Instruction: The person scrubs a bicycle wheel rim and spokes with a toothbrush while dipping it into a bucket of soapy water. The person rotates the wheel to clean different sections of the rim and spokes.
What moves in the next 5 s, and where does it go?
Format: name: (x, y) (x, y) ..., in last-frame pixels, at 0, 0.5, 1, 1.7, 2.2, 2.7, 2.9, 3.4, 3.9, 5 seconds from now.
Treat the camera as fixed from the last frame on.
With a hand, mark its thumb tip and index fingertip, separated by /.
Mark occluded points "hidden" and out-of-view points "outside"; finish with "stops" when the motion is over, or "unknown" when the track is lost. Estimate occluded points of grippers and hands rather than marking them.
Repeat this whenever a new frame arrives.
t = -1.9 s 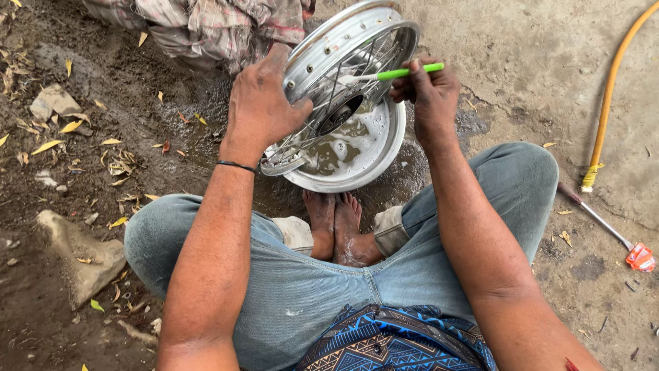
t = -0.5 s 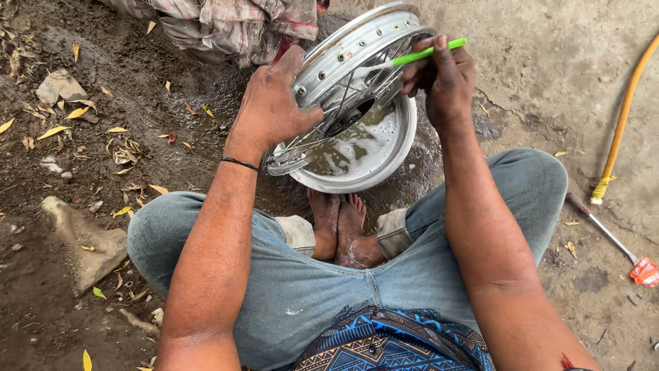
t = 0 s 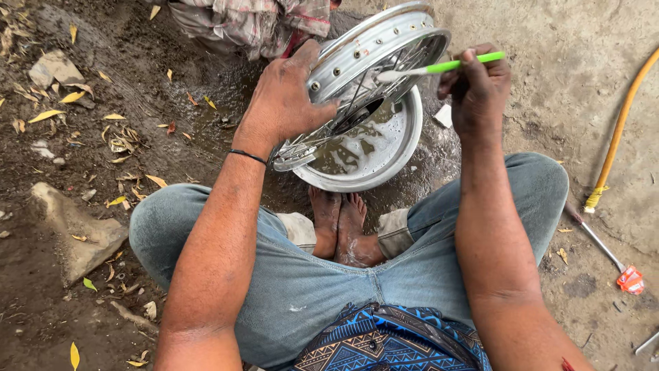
silver spoked wheel rim: (359, 87) (361, 89) (363, 80) (365, 79) (364, 80) (365, 80) (366, 79) (364, 78) (362, 78) (390, 110)
green and white toothbrush: (441, 67) (379, 93) (365, 103) (381, 92) (359, 110) (382, 92) (399, 86) (408, 63) (394, 69) hidden
left hand: (335, 104)/(318, 58) (356, 101)/(320, 42) (358, 100)/(326, 44) (360, 97)/(340, 33) (353, 97)/(325, 55) (358, 101)/(326, 58) (361, 101)/(333, 49) (356, 102)/(330, 30) (356, 102)/(333, 46) (448, 68)/(429, 24)
right hand: (465, 49)/(461, 59) (379, 93)/(383, 94) (376, 94)/(377, 99) (376, 94)/(374, 95) (359, 104)/(360, 98) (371, 94)/(371, 95) (406, 76)/(406, 81) (404, 55)/(400, 64) (409, 58)/(410, 63) (439, 62)/(436, 68)

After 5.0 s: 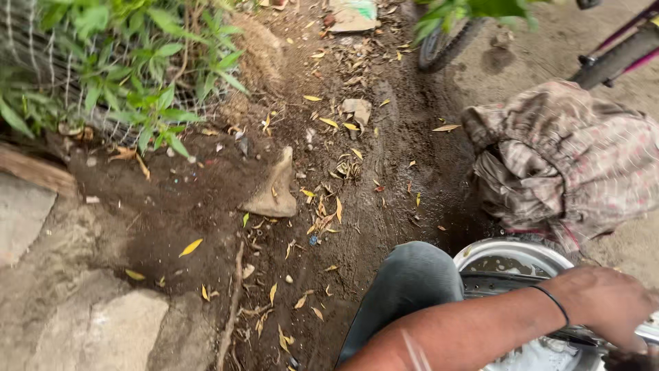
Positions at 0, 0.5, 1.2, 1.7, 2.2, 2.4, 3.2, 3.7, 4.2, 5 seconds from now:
silver spoked wheel rim: (551, 314) (622, 306) (586, 286) (580, 286) (578, 280) (576, 280) (580, 287) stops
green and white toothbrush: hidden outside (614, 340) (551, 333) (482, 323) (479, 323) (533, 313) (546, 319) (548, 314) (545, 311)
left hand: (643, 343)/(647, 300) (526, 293)/(574, 260) (565, 287)/(612, 251) (561, 287)/(604, 248) (556, 277)/(584, 237) (558, 277)/(578, 238) (563, 282)/(583, 244) (560, 283)/(578, 244) (558, 282)/(573, 246) (558, 281)/(573, 248)
right hand: (614, 325)/(605, 325) outside (617, 332)/(608, 329) (542, 314)/(544, 304) (484, 325)/(484, 311) (477, 325)/(483, 314) (531, 320)/(531, 332) (540, 318)/(542, 324) (548, 327)/(544, 332) (544, 321)/(540, 326)

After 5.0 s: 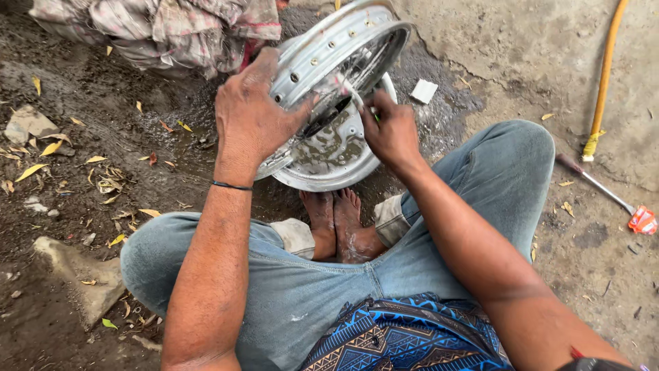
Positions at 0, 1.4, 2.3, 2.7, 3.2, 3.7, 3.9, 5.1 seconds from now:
silver spoked wheel rim: (329, 82) (330, 85) (322, 90) (324, 77) (328, 79) (327, 83) (326, 78) (316, 85)
green and white toothbrush: (360, 103) (338, 135) (329, 132) (322, 146) (323, 147) (324, 148) (322, 148) (329, 135)
left hand: (314, 98)/(284, 60) (313, 97)/(280, 71) (262, 144)/(233, 114) (325, 104)/(293, 61) (330, 107)/(296, 67) (331, 109)/(295, 72) (334, 108)/(298, 63) (277, 158)/(249, 121)
right hand: (366, 111)/(371, 116) (335, 130)/(340, 135) (323, 138)/(329, 144) (323, 140)/(326, 141) (322, 138)/(322, 141) (324, 138)/(325, 140) (322, 137)/(323, 138) (328, 137)/(333, 142)

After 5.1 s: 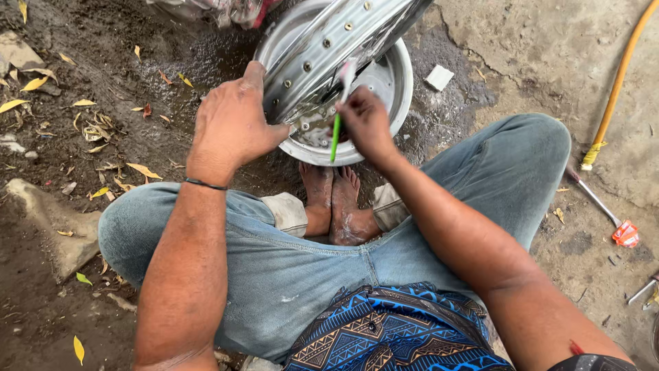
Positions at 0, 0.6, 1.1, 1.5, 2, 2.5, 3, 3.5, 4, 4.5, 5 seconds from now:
silver spoked wheel rim: (335, 54) (333, 44) (338, 49) (337, 49) (338, 59) (335, 55) (327, 59) (322, 64) (326, 58) (332, 65) (338, 64)
green and white toothbrush: (339, 111) (330, 130) (336, 124) (326, 138) (327, 145) (323, 145) (341, 128) (345, 110) (351, 107) (353, 112) (360, 107)
left hand: (285, 130)/(258, 86) (348, 76)/(315, 10) (348, 87)/(315, 33) (350, 85)/(317, 31) (324, 116)/(291, 51) (345, 66)/outside (349, 71)/(311, 17) (355, 72)/(317, 25) (352, 72)/(317, 24) (354, 73)/(316, 21) (351, 63)/(312, 5)
right hand: (337, 113)/(342, 119) (330, 123)/(334, 124) (334, 114)/(331, 117) (328, 114)/(329, 114) (329, 115)/(335, 119) (323, 126)/(329, 129) (345, 140)/(352, 141) (343, 119)/(355, 125) (350, 119)/(357, 123) (351, 117)/(361, 117) (371, 108)/(364, 112)

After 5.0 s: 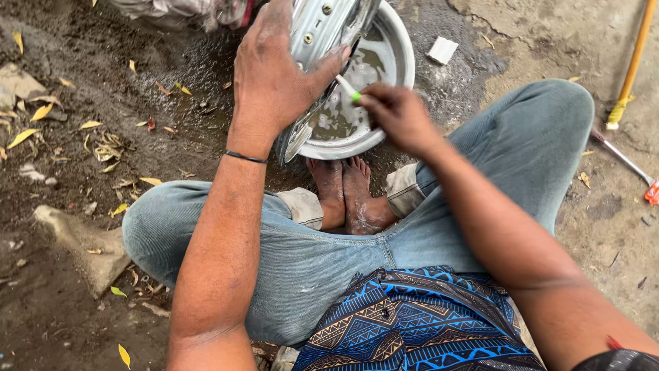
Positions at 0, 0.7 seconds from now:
left hand: (341, 51)/outside (326, 38)/outside

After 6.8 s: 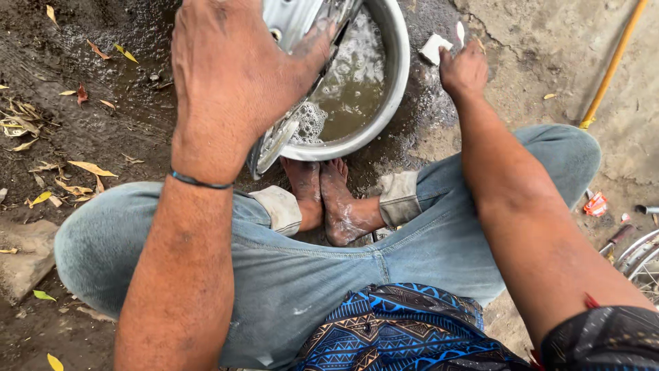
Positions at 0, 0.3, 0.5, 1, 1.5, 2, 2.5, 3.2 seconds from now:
silver spoked wheel rim: hidden hidden (309, 45) (350, 46) (386, 11) (366, 28) (369, 43) (364, 67)
green and white toothbrush: (462, 43) (442, 50) (438, 60) (432, 21) (460, 28) (465, 24) outside (434, 50)
right hand: (444, 46)/(469, 46) (428, 58)/(451, 72) (426, 60)/(445, 76) (433, 40)/(432, 30) (454, 37)/(458, 39) (459, 37)/(462, 30) (478, 25)/(483, 5) (437, 64)/(433, 56)

